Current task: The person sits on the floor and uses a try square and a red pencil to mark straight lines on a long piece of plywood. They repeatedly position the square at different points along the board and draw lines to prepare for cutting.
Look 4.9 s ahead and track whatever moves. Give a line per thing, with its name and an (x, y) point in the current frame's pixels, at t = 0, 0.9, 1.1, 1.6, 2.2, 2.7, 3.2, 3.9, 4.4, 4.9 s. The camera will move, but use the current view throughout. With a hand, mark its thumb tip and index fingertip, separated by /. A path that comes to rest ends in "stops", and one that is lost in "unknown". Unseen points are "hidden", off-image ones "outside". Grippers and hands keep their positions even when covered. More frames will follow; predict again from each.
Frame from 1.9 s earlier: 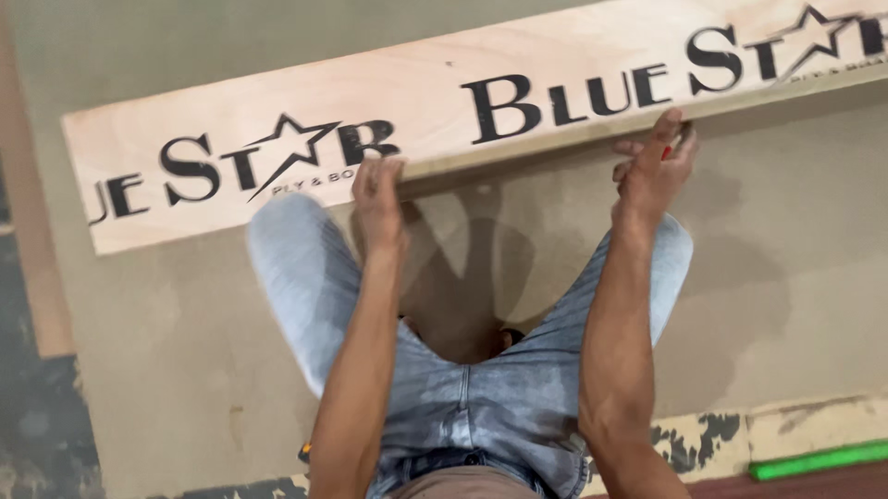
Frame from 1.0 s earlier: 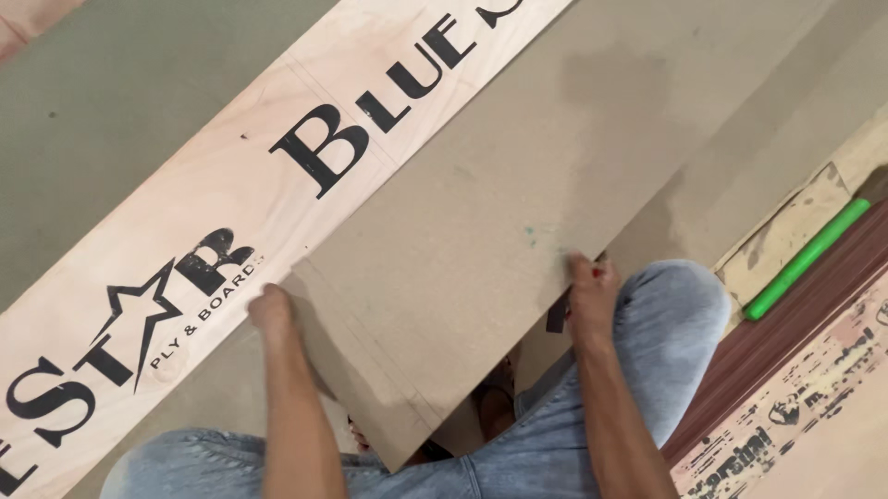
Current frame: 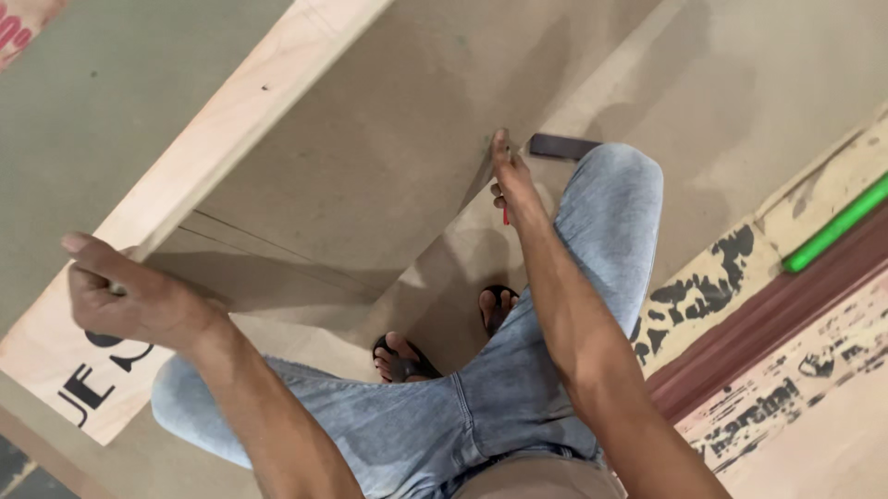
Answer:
long grey-brown board: (395, 146) (390, 148) (473, 78) (442, 104) (462, 93) (461, 98) (390, 147) (378, 182) stops
red pencil: (505, 211) (575, 100) (585, 101) (607, 102) (629, 104) (600, 210) (667, 186) (346, 311) (352, 271) (346, 276)
dark metal try square: (563, 147) (563, 147) (563, 147) (563, 147) (563, 147) (584, 186) (632, 148) (273, 323) (277, 329) (280, 330)
left hand: (70, 244)/(130, 291) (173, 281)/(225, 281) (231, 255)/(219, 248) (232, 333)/(146, 345) (314, 240)/(265, 226) (324, 228)/(280, 212) (250, 293)/(226, 275) (230, 310)/(165, 261) (214, 303)/(175, 270) (219, 304)/(182, 271)
right hand: (501, 135)/(492, 160) (573, 78)/(562, 40) (500, 99)/(455, 36) (460, 121)/(416, 71) (617, 91)/(633, 66) (570, 203)/(584, 202) (631, 167)/(636, 179) (327, 318)/(335, 323) (352, 283)/(334, 268) (342, 289)/(310, 261)

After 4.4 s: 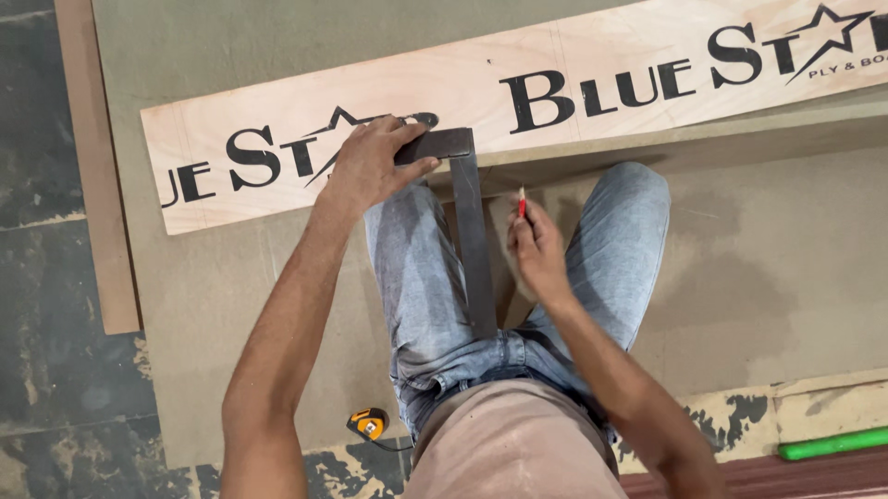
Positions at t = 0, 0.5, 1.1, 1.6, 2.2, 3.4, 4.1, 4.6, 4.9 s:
red pencil: (522, 211) (556, 199) (521, 208) (509, 206) (511, 198) (507, 203) (526, 214) (530, 212) (525, 204)
right hand: (516, 218)/(509, 201) (548, 206)/(536, 175) (514, 205)/(511, 184) (509, 210)/(498, 178) (508, 196)/(496, 170) (502, 203)/(490, 171) (524, 215)/(515, 187) (527, 215)/(520, 185) (523, 207)/(515, 176)

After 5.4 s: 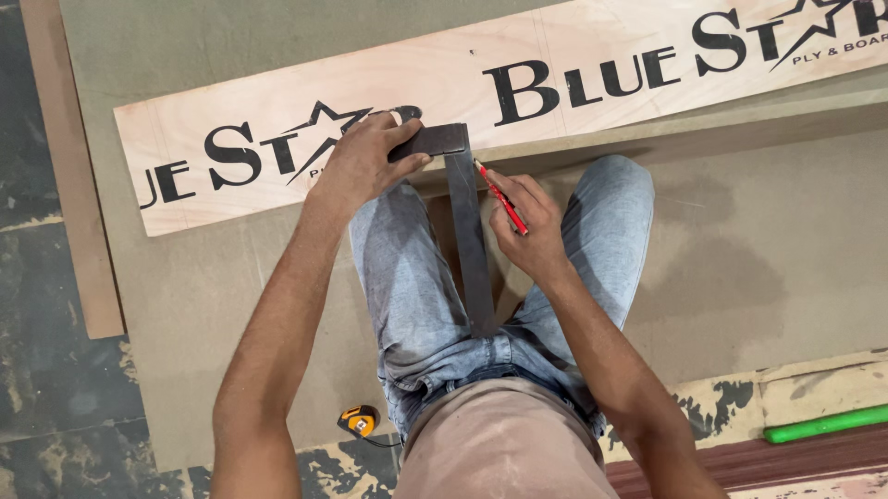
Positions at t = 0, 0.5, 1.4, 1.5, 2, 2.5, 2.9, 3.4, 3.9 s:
long grey-brown board: (649, 134) (649, 134) (649, 134) (649, 134) (649, 134) (649, 134) (649, 134) (649, 134) (681, 133)
red pencil: (502, 200) (504, 198) (503, 196) (500, 190) (500, 195) (502, 212) (496, 203) (519, 249) (730, 278)
dark metal try square: (465, 205) (465, 204) (466, 205) (465, 205) (466, 204) (451, 206) (450, 207) (498, 188) (757, 185)
left hand: (427, 165)/(414, 126) (427, 164)/(414, 124) (427, 164)/(414, 125) (427, 164)/(414, 125) (428, 163)/(415, 125) (412, 168)/(400, 125) (413, 168)/(400, 126) (457, 136)/(452, 97) (604, 152)/(593, 134)
right hand: (501, 205)/(489, 172) (502, 200)/(491, 172) (499, 198)/(488, 169) (497, 192)/(486, 163) (497, 198)/(488, 168) (500, 214)/(491, 185) (496, 204)/(485, 175) (497, 229)/(493, 243) (724, 236)/(694, 255)

